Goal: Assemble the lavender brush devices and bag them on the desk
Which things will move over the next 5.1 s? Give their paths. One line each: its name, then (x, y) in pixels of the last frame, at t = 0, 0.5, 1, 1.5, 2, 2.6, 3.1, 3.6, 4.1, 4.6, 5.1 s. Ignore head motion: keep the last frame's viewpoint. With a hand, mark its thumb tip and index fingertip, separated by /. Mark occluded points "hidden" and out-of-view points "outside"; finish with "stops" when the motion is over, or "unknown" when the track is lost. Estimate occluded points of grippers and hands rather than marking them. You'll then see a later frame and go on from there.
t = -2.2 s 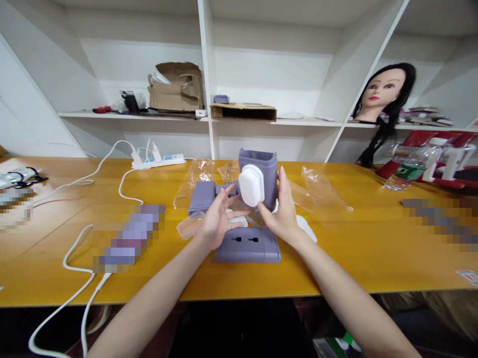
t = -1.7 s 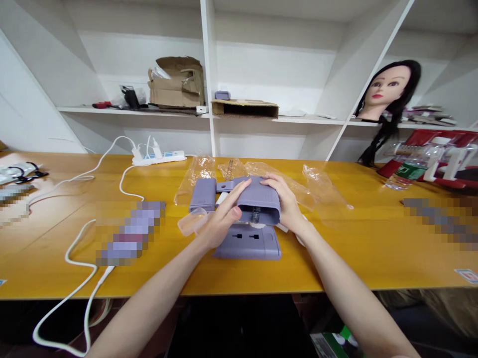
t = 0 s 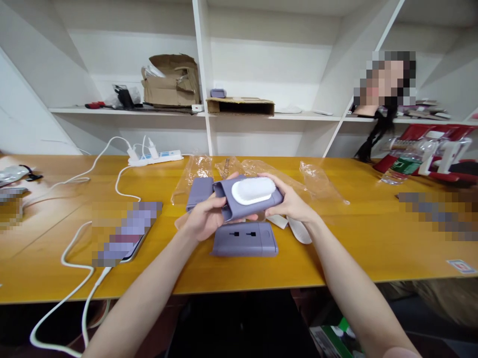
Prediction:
lavender plastic case with slots: (247, 199) (249, 201) (248, 201) (247, 201) (247, 204) (245, 204) (246, 207) (244, 207) (242, 208) (243, 206) (242, 209)
white oval brush head: (253, 190) (259, 192) (256, 192) (250, 194) (248, 197) (245, 197) (249, 200) (251, 201) (251, 204) (252, 199) (253, 204)
left hand: (232, 198)/(241, 181) (234, 202)/(239, 178) (242, 207)/(238, 176) (241, 203)/(239, 180) (238, 204)/(241, 186) (236, 201)/(241, 185) (238, 200)/(241, 186) (231, 194)/(240, 185) stops
right hand: (262, 216)/(258, 175) (262, 216)/(255, 178) (263, 216)/(256, 178) (259, 218)/(253, 179) (257, 224)/(249, 183) (254, 218)/(247, 183) (254, 221)/(245, 185) (253, 215)/(249, 195) (255, 217)/(252, 198) (259, 204)/(252, 197) (253, 217)/(246, 191)

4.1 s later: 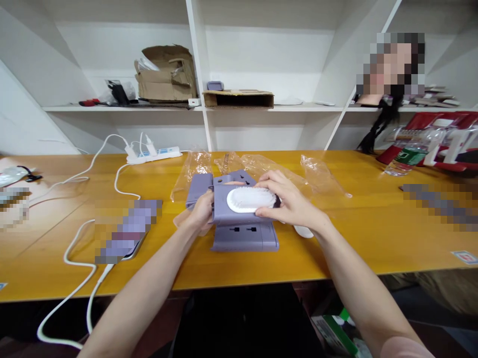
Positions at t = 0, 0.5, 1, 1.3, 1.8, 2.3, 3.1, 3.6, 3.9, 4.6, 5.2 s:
lavender plastic case with slots: (242, 204) (243, 201) (242, 205) (240, 204) (237, 189) (239, 190) (246, 177) (227, 182) (228, 179) (238, 170) (256, 181)
white oval brush head: (251, 199) (251, 194) (253, 200) (248, 199) (301, 186) (317, 211) (320, 218) stops
left hand: (229, 188)/(240, 183) (228, 190)/(239, 183) (228, 188)/(238, 184) (229, 191)/(239, 183) (214, 185)/(216, 180) (218, 185)/(224, 178) (211, 179)/(224, 172) (229, 186)/(227, 180) (228, 184)/(226, 177) (245, 197)/(238, 179) (254, 211)/(248, 181)
right hand: (256, 213)/(252, 193) (259, 199)/(252, 192) (253, 213)/(245, 186) (250, 211)/(242, 194) (300, 189)/(306, 191) (316, 214)/(330, 224) (267, 183)/(262, 175) (241, 211)/(242, 201) (236, 211)/(238, 199) (242, 215)/(242, 182) (261, 174)/(251, 162)

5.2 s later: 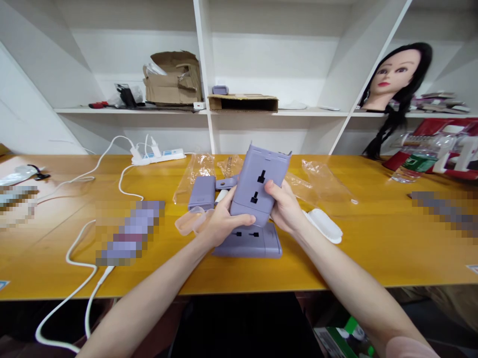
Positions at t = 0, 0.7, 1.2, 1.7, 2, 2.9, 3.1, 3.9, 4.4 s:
lavender plastic case with slots: (259, 185) (265, 186) (267, 183) (248, 171) (253, 181) (249, 182) (248, 182) (261, 185) (260, 182)
left hand: (256, 216)/(252, 186) (253, 215)/(249, 186) (251, 211)/(245, 182) (240, 200)/(237, 182) (250, 212)/(249, 194) (256, 214)/(253, 198) (256, 214)/(253, 194) (259, 222)/(254, 205) (257, 217)/(253, 200)
right hand: (265, 178)/(254, 166) (271, 171)/(266, 157) (272, 167)/(271, 163) (261, 158)/(261, 157) (255, 169)/(258, 160) (251, 180)/(248, 172) (250, 182)/(248, 170) (254, 182)/(257, 172) (256, 177)/(256, 168)

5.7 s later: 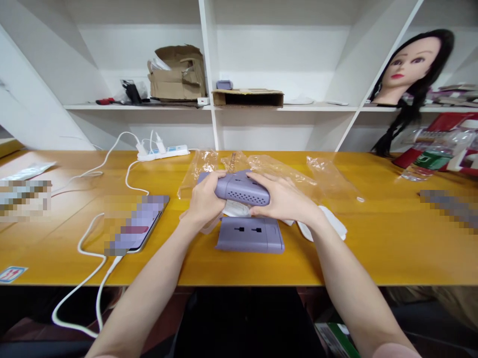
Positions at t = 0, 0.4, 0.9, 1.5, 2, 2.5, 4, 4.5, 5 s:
lavender plastic case with slots: (243, 189) (256, 196) (258, 198) (263, 198) (265, 197) (250, 170) (282, 185) (270, 189) (269, 186)
left hand: (221, 194)/(227, 174) (234, 198)/(233, 174) (222, 201)/(235, 173) (225, 203)/(238, 179) (235, 203)/(238, 177) (232, 182)/(229, 177) (268, 213)/(258, 188) (269, 221)/(249, 188) (268, 220)/(248, 185)
right hand: (251, 212)/(246, 174) (274, 206)/(257, 200) (268, 207)/(261, 205) (275, 212)/(267, 207) (275, 208)/(265, 202) (286, 161)/(273, 155) (333, 153)/(293, 150) (309, 164)/(285, 162) (308, 167)/(289, 152)

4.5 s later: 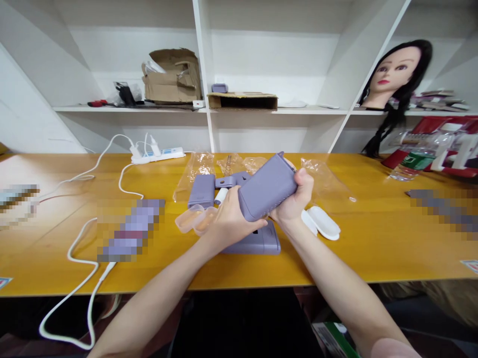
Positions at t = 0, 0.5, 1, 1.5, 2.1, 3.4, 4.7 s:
lavender plastic case with slots: (265, 190) (265, 188) (270, 193) (258, 182) (262, 189) (262, 189) (266, 189)
left hand: (265, 222)/(245, 190) (264, 221)/(244, 187) (258, 223)/(256, 205) (256, 212)/(251, 198) (262, 220)/(257, 206) (259, 221)/(253, 212) (256, 221)/(250, 211)
right hand: (302, 166)/(280, 164) (301, 169)/(283, 154) (315, 163)/(272, 158) (271, 170)/(259, 166) (266, 180)/(255, 168) (277, 171)/(249, 168) (283, 173)/(259, 163)

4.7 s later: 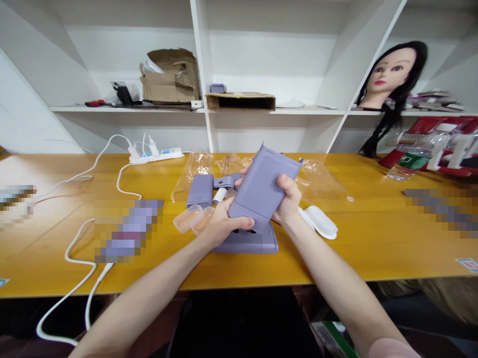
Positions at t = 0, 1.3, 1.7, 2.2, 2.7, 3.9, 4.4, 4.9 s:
lavender plastic case with slots: (264, 189) (259, 181) (262, 185) (255, 184) (238, 176) (218, 180) (224, 181) (228, 186)
white oval brush head: (306, 219) (306, 219) (306, 219) (306, 219) (306, 219) (294, 217) (266, 187) (230, 187)
left hand: (253, 221)/(248, 211) (251, 205)/(249, 197) (253, 217)/(251, 200) (234, 201)/(256, 207) (244, 197)/(236, 180) (207, 176)/(222, 174) (209, 178)/(224, 173) (220, 181)/(228, 174)
right hand: (280, 173)/(257, 163) (270, 166)/(257, 164) (273, 173)/(257, 166) (279, 185)/(244, 172) (238, 178)/(243, 163) (292, 222)/(295, 213) (269, 194)/(276, 169) (229, 192)/(240, 161)

